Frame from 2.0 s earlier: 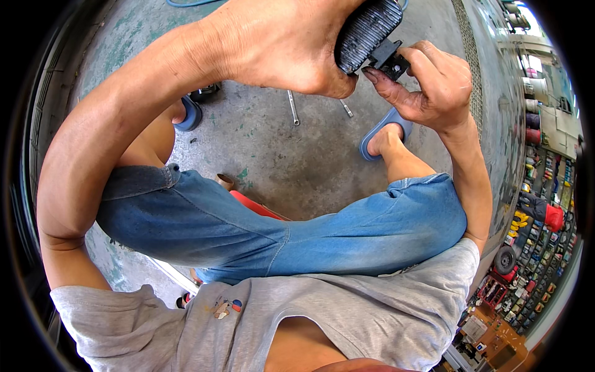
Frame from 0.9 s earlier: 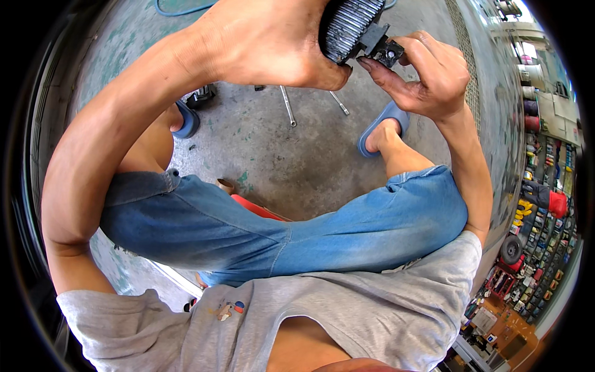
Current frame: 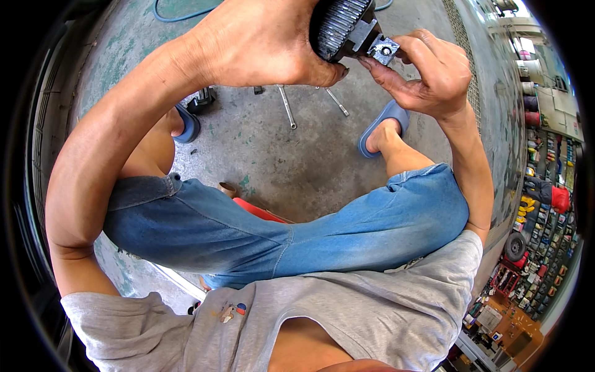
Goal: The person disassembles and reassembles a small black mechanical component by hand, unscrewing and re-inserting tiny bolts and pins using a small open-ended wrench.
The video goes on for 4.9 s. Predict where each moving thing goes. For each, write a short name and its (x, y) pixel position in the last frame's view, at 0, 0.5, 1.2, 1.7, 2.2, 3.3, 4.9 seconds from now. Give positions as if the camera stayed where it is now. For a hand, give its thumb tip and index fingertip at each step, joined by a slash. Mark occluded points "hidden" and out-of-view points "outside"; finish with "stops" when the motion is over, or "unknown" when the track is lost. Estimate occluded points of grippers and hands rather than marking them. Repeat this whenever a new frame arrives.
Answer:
black ribbed mechanical component: (349, 30) (350, 29) (352, 28) (355, 27) (356, 27) (342, 21) (357, 71)
left hand: (340, 69)/outside (334, 63)/outside (332, 51)/outside (334, 48)/outside (333, 47)/outside (330, 63)/outside (352, 118)/(351, 79)
right hand: (370, 61)/(388, 43) (372, 61)/(389, 43) (373, 58)/(392, 41) (379, 55)/(394, 38) (379, 55)/(396, 38) (371, 56)/(390, 38) (390, 90)/(406, 64)

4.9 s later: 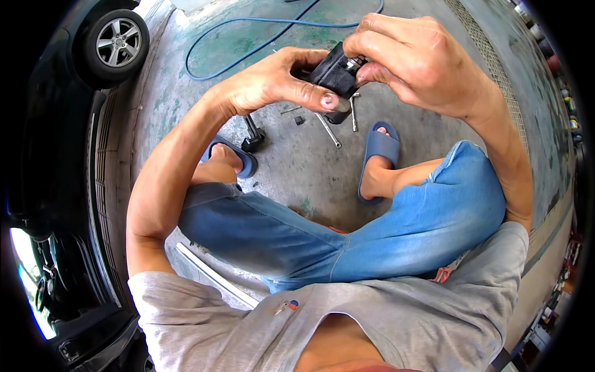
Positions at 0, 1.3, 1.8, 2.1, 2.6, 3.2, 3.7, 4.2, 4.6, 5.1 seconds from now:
black ribbed mechanical component: (335, 74) (311, 40) (313, 36) (312, 37) (311, 36) (312, 35) (309, 33) (303, 24) (298, 22) (298, 21)
left hand: (341, 108)/(345, 84) (336, 72)/(310, 45) (335, 69)/(306, 43) (334, 70)/(304, 41) (334, 69)/(304, 41) (335, 68)/(302, 43) (332, 65)/(304, 37) (329, 55)/outside (323, 50)/outside (323, 49)/outside
right hand: (363, 77)/(357, 53) (350, 25)/(347, 26) (346, 22)/(345, 26) (346, 27)/(343, 28) (347, 29)/(343, 28) (346, 29)/(341, 26) (348, 25)/(340, 24) (354, 27)/(343, 16) (348, 28)/(343, 12) (349, 29)/(347, 13)

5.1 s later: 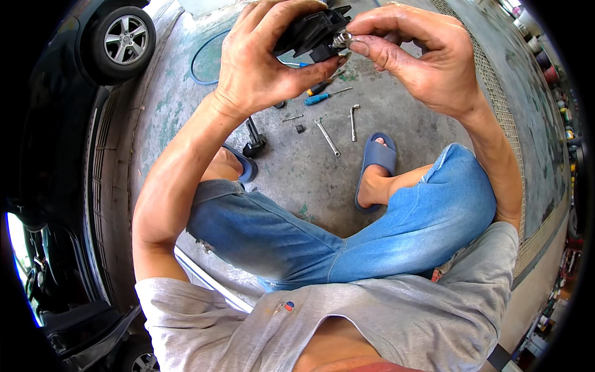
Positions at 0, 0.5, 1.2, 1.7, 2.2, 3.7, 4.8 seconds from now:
black ribbed mechanical component: (313, 33) (312, 32) (310, 33) (311, 34) (310, 35) (304, 31) (246, 110)
left hand: (333, 60)/(320, 7) (331, 60)/(309, 16) (331, 62)/(306, 23) (334, 64)/(311, 24) (335, 65)/(309, 29) (327, 57)/(319, 46) (261, 128)/(252, 117)
right hand: (358, 44)/(357, 30) (358, 44)/(356, 30) (354, 48)/(355, 33) (354, 51)/(356, 37) (354, 51)/(354, 38) (349, 26)/(346, 23) (328, 148)/(324, 134)

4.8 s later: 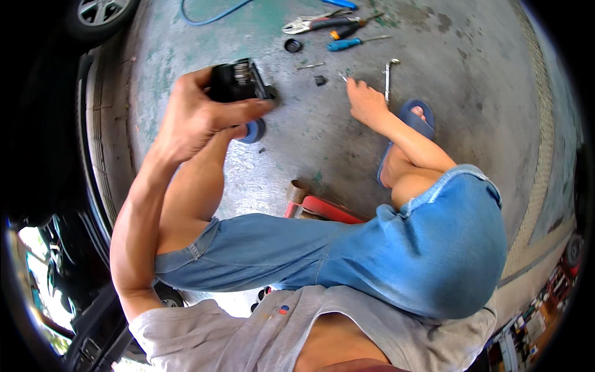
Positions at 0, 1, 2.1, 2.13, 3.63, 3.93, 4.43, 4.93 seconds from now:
black ribbed mechanical component: (237, 82) outside outside outside (311, 13) (301, 41) (295, 49) (294, 58)
small silver open-ended wrench: (355, 89) hidden outside outside (434, 40) (440, 80) (462, 85) (464, 104)
left hand: (259, 113)/(248, 87) (416, 33)/(330, 0) (391, 1)/outside (394, 2)/outside (361, 71)/(309, 50) (366, 109)/(315, 75) (378, 140)/(327, 90) (377, 157)/(331, 98)

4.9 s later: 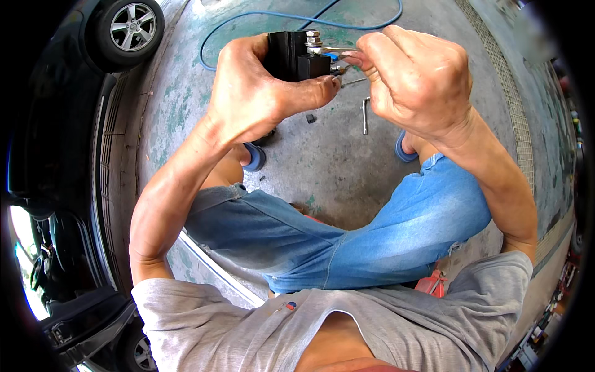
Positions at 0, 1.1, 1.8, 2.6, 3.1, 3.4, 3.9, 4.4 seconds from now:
black ribbed mechanical component: (297, 56) (287, 48) (287, 51) (289, 50) (291, 48) (293, 49) (287, 37) (313, 41)
small silver open-ended wrench: (349, 50) (350, 51) (356, 59) (358, 58) (357, 58) (354, 59) (335, 43) (343, 46)
left hand: (332, 89)/(311, 76) (321, 71)/(290, 32) (318, 70)/(281, 35) (320, 70)/(284, 29) (323, 67)/(290, 25) (319, 68)/(292, 36) (309, 57)/(284, 51) (335, 55)/(302, 65)
right hand: (375, 56)/(368, 54) (340, 67)/(352, 53) (345, 71)/(356, 53) (342, 70)/(356, 52) (341, 65)/(350, 49) (338, 63)/(347, 50) (322, 46)/(328, 39) (336, 48)/(339, 52)

